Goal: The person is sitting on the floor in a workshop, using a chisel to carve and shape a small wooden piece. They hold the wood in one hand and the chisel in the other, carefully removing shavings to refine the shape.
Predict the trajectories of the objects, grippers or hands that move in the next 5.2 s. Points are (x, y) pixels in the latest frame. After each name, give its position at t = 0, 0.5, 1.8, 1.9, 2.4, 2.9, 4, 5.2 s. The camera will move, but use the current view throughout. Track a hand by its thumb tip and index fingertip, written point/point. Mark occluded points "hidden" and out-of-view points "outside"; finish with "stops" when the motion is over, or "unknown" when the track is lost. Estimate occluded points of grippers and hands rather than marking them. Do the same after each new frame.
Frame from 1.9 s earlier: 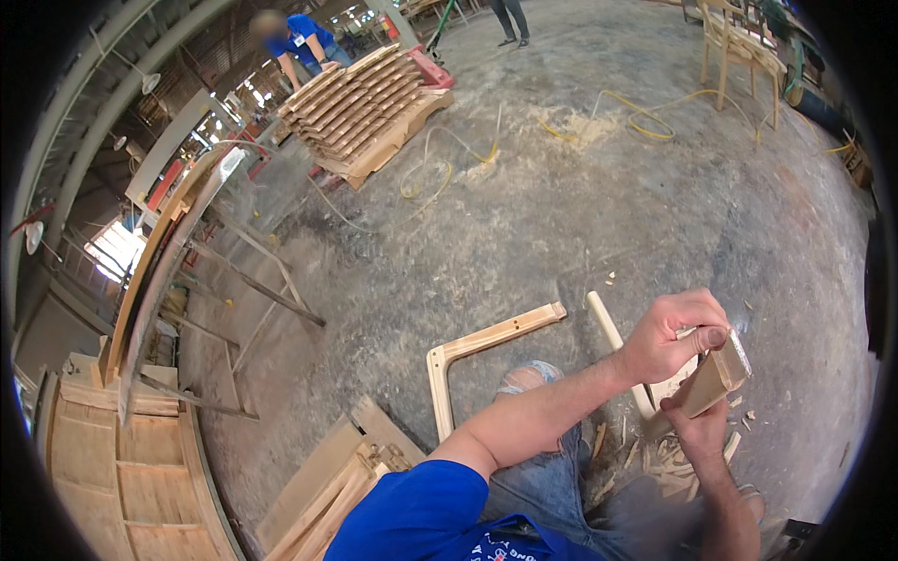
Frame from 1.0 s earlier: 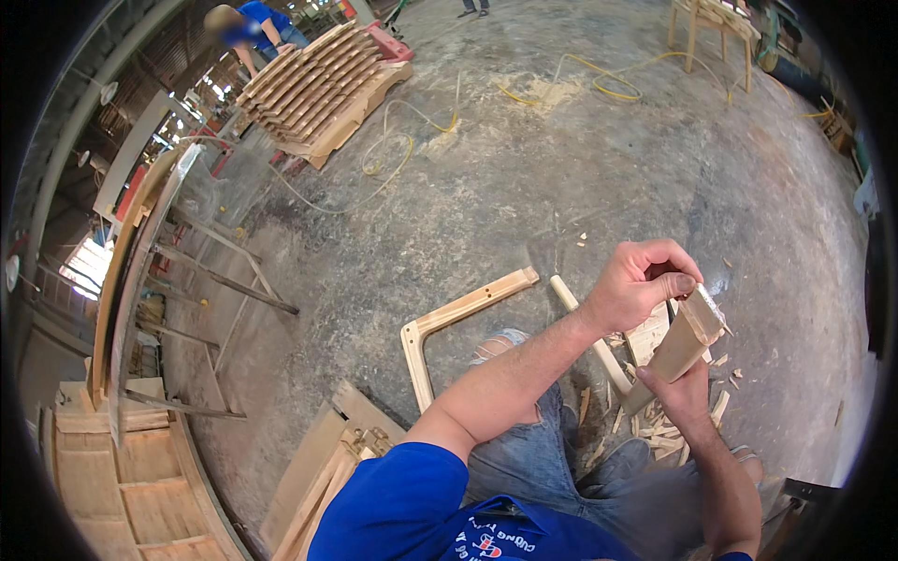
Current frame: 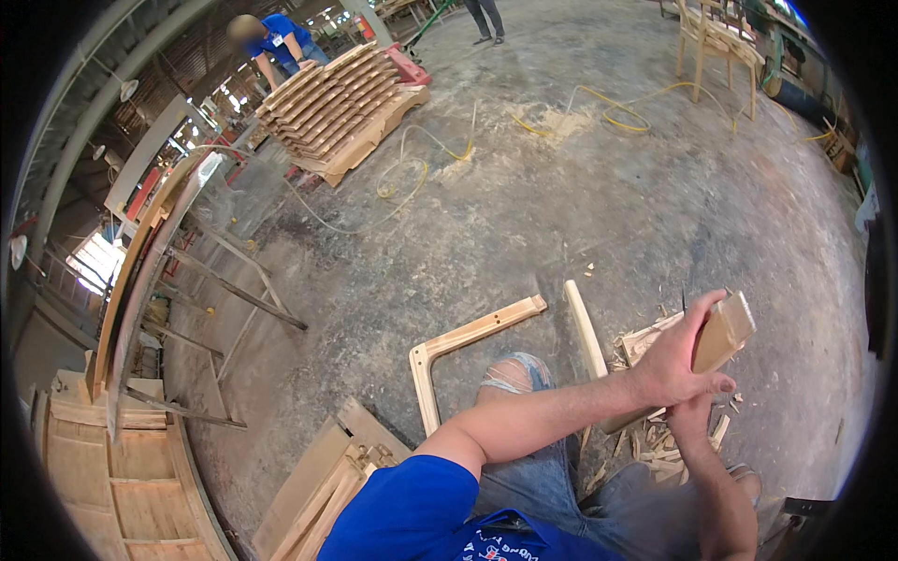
L-shaped wooden chair leg: (624, 415) (601, 326) (566, 284) (569, 281) (572, 277) (549, 319) (573, 304) (576, 310)
wood-handled metal chisel: (685, 300) (695, 323) (711, 334) (711, 341) (687, 336) (694, 321) (699, 325) (693, 343)
left hand: (728, 376)/(719, 296) (674, 315)/(672, 288) (630, 257)/(625, 243) (630, 259)/(626, 244) (632, 265)/(629, 246) (637, 265)/(632, 248) (645, 269)/(641, 249) (647, 280)/(643, 260)
right hand: (667, 378)/(683, 352) (683, 364)/(687, 342) (716, 372)/(722, 335) (712, 371)/(718, 334) (694, 392)/(699, 347) (702, 383)/(701, 336) (703, 377)/(709, 336) (698, 397)/(705, 352)

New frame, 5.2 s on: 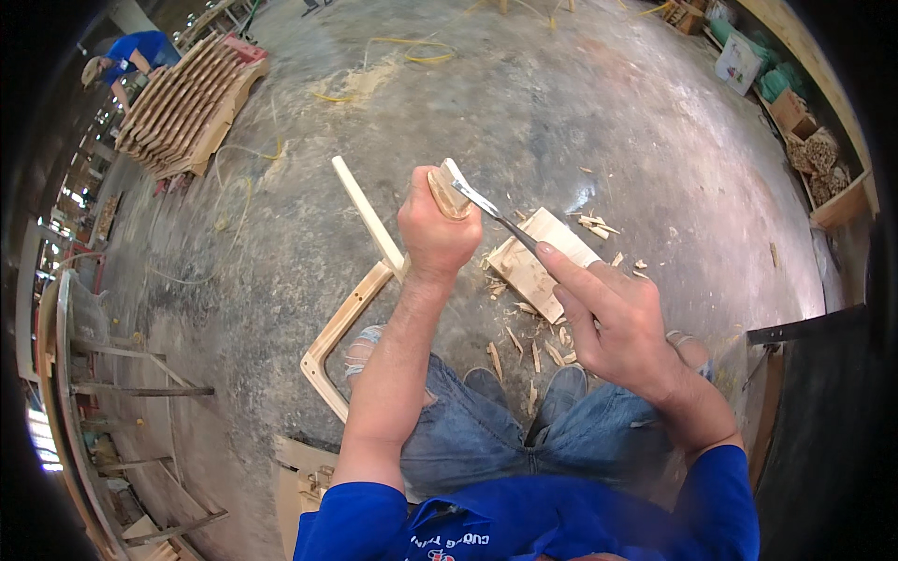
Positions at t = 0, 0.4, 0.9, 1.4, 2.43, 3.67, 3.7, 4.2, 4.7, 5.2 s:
L-shaped wooden chair leg: (396, 261) (395, 266) (411, 292) (393, 284) (390, 272) (388, 302) (390, 302) (387, 251) (391, 255) (392, 262)
wood-handled metal chisel: (528, 241) (525, 242) (530, 174) (538, 251) (576, 211) (513, 232) (516, 231) (553, 228) (524, 244) (525, 243)
left hand: (462, 196)/(445, 179) (462, 199)/(443, 182) (508, 223)/(501, 208) (461, 205)/(444, 188) (460, 203)/(446, 186) (463, 211)/(450, 199) (470, 216)/(457, 204) (454, 187)/(437, 166) stops
right hand: (566, 294)/(545, 246) (563, 307)/(539, 255) (572, 233)/(553, 186) (571, 303)/(550, 260) (598, 261)/(588, 213) (554, 272)/(535, 230) (554, 266)/(537, 224) (589, 283)/(569, 236) (566, 303)/(538, 256) (560, 300)/(532, 250)

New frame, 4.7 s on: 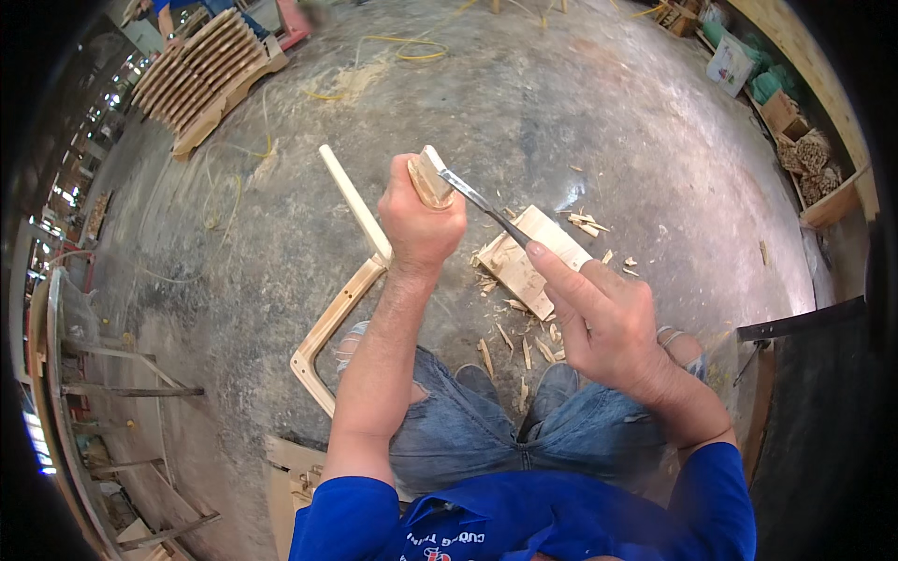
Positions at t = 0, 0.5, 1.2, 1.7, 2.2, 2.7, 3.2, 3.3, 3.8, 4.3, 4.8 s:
L-shaped wooden chair leg: (383, 248) (384, 256) (383, 266) (383, 267) (401, 262) (385, 262) (398, 265) (393, 278) (384, 291) (384, 281) (386, 288)
wood-handled metal chisel: (519, 236) (519, 235) (513, 227) (508, 230) (569, 159) (518, 232) (547, 218) (533, 227) (529, 229) (554, 215) (534, 227)
left hand: (437, 182)/(428, 167) (442, 182)/(429, 165) (448, 187)/(430, 172) (445, 183)/(429, 172) (483, 201)/(470, 183) (448, 187)/(432, 174) (472, 189)/(453, 170) (467, 187)/(447, 171) (456, 189)/(439, 176) stops
right hand: (560, 296)/(533, 247) (555, 292)/(527, 241) (552, 297)/(524, 242) (552, 304)/(518, 245) (592, 213)/(572, 167) (562, 290)/(536, 243) (574, 265)/(555, 218) (574, 280)/(548, 236) (568, 285)/(537, 241) (584, 266)/(564, 220) (573, 277)/(545, 238)

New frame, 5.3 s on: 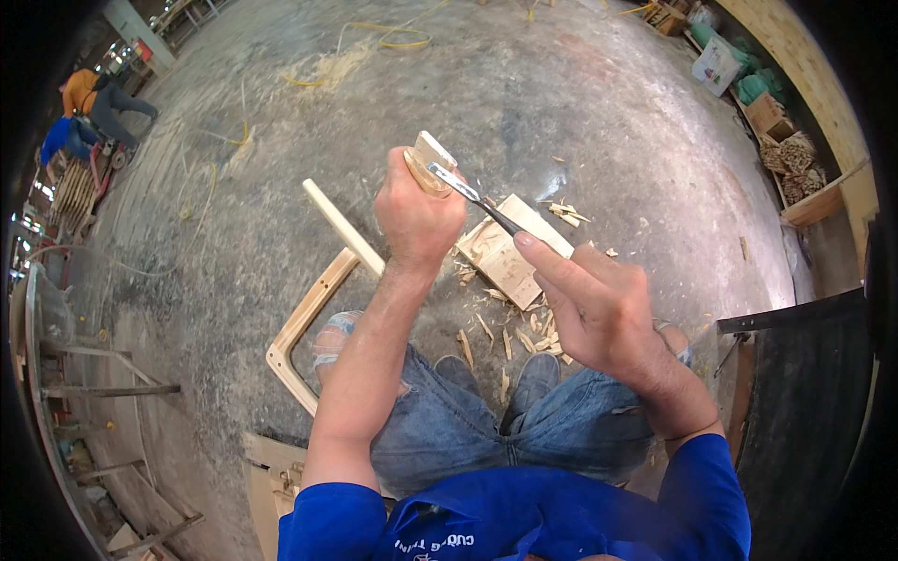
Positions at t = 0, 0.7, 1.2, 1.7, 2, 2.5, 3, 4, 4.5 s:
L-shaped wooden chair leg: (376, 265) (426, 241) (430, 242) (431, 238) (423, 232) (425, 238) (418, 241) (420, 219) (427, 214)
wood-handled metal chisel: (511, 227) (510, 230) (528, 246) (520, 237) (507, 232) (508, 229) (507, 231) (526, 239) (500, 204)
left hand: (452, 173)/(425, 162) (507, 205)/(479, 195) (506, 209)/(486, 199) (505, 207)/(485, 195) (497, 205)/(478, 193) (492, 200)/(471, 186) (487, 196)/(465, 183) (491, 204)/(470, 190) (491, 207)/(475, 192)
right hand: (552, 280)/(524, 239) (553, 279)/(525, 241) (565, 295)/(534, 252) (564, 295)/(532, 252) (553, 290)/(521, 247) (544, 287)/(512, 239) (540, 287)/(511, 240) (553, 289)/(538, 247) (537, 261)/(513, 218)

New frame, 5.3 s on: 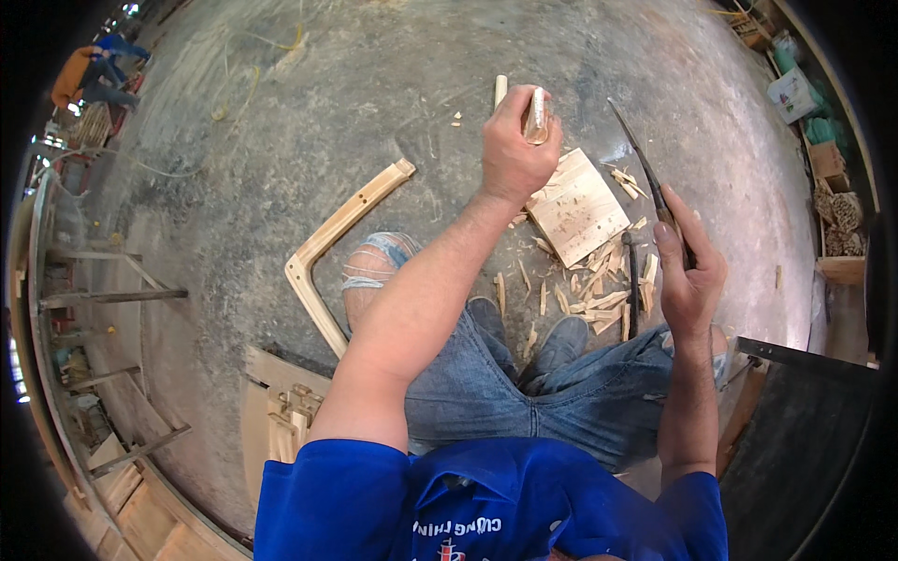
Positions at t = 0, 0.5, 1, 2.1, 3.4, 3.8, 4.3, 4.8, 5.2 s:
L-shaped wooden chair leg: (530, 129) (501, 104) (500, 163) (522, 181) (515, 120) (517, 121) (524, 131) (524, 181) (533, 181)
wood-handled metal chisel: (658, 196) (653, 198) (648, 201) (623, 182) (585, 173) (585, 171) (615, 121) (600, 174) (589, 189)
left hand: (561, 115)/(544, 98) (516, 88)/(512, 96) (502, 72)/(515, 98) (565, 140)/(525, 87) (552, 135)/(541, 119) (551, 135)/(541, 120) (559, 141)/(546, 126) (525, 134)/(520, 115) (518, 134)/(517, 116)
right hand: (665, 231)/(665, 191) (663, 237)/(665, 195) (659, 241)/(662, 200) (633, 243)/(638, 195) (607, 253)/(597, 191) (607, 249)/(597, 189) (633, 176)/(626, 126) (618, 238)/(615, 190) (612, 256)/(607, 208)

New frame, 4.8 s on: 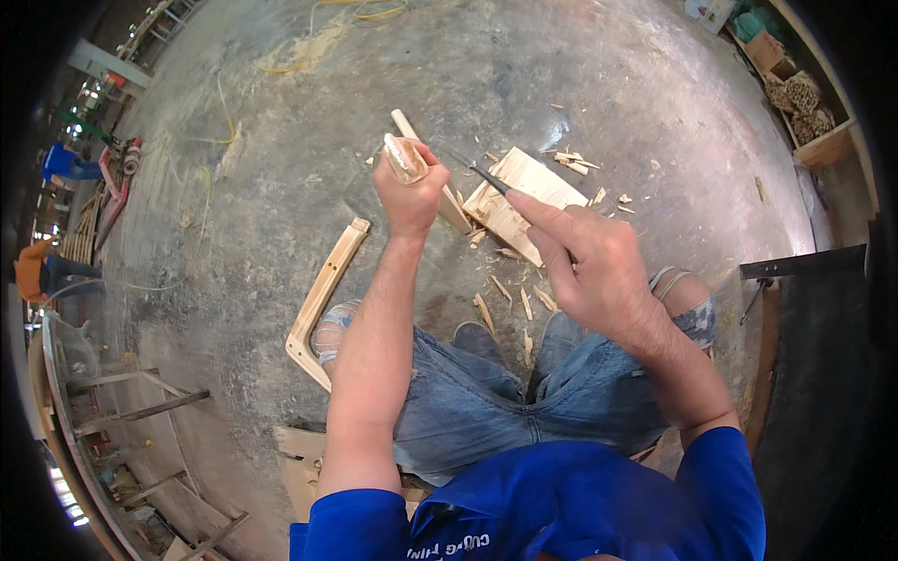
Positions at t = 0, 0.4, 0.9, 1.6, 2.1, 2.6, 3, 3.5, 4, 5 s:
L-shaped wooden chair leg: (452, 210) (460, 206) (384, 194) (236, 422) (279, 400) (266, 425) stops
L-shaped wooden chair leg: (305, 324) (305, 324) (305, 324) (305, 324) (305, 324) (305, 324) (305, 322) (244, 193) (403, 105) (414, 151)
wood-handled metal chisel: (500, 185) (496, 203) (574, 167) (549, 171) (536, 202) (534, 208) (545, 201) (642, 110) (710, 92) (592, 130)
left hand: (438, 165)/(425, 151) (432, 167)/(424, 151) (316, 141)/(286, 139) (231, 488)/(231, 487) (282, 479)/(290, 489) (306, 363)/(284, 374) (336, 357)/(320, 366) (280, 267)/(258, 260) (367, 153)/(346, 131) (430, 125)/(416, 84)
right hand: (541, 238)/(518, 195) (545, 255)/(519, 214) (594, 193)/(579, 158) (568, 196)/(554, 162) (559, 219)/(540, 188) (554, 224)/(538, 193) (564, 218)/(552, 188) (624, 102)/(600, 97) (649, 74)/(645, 62) (618, 177)/(612, 111)

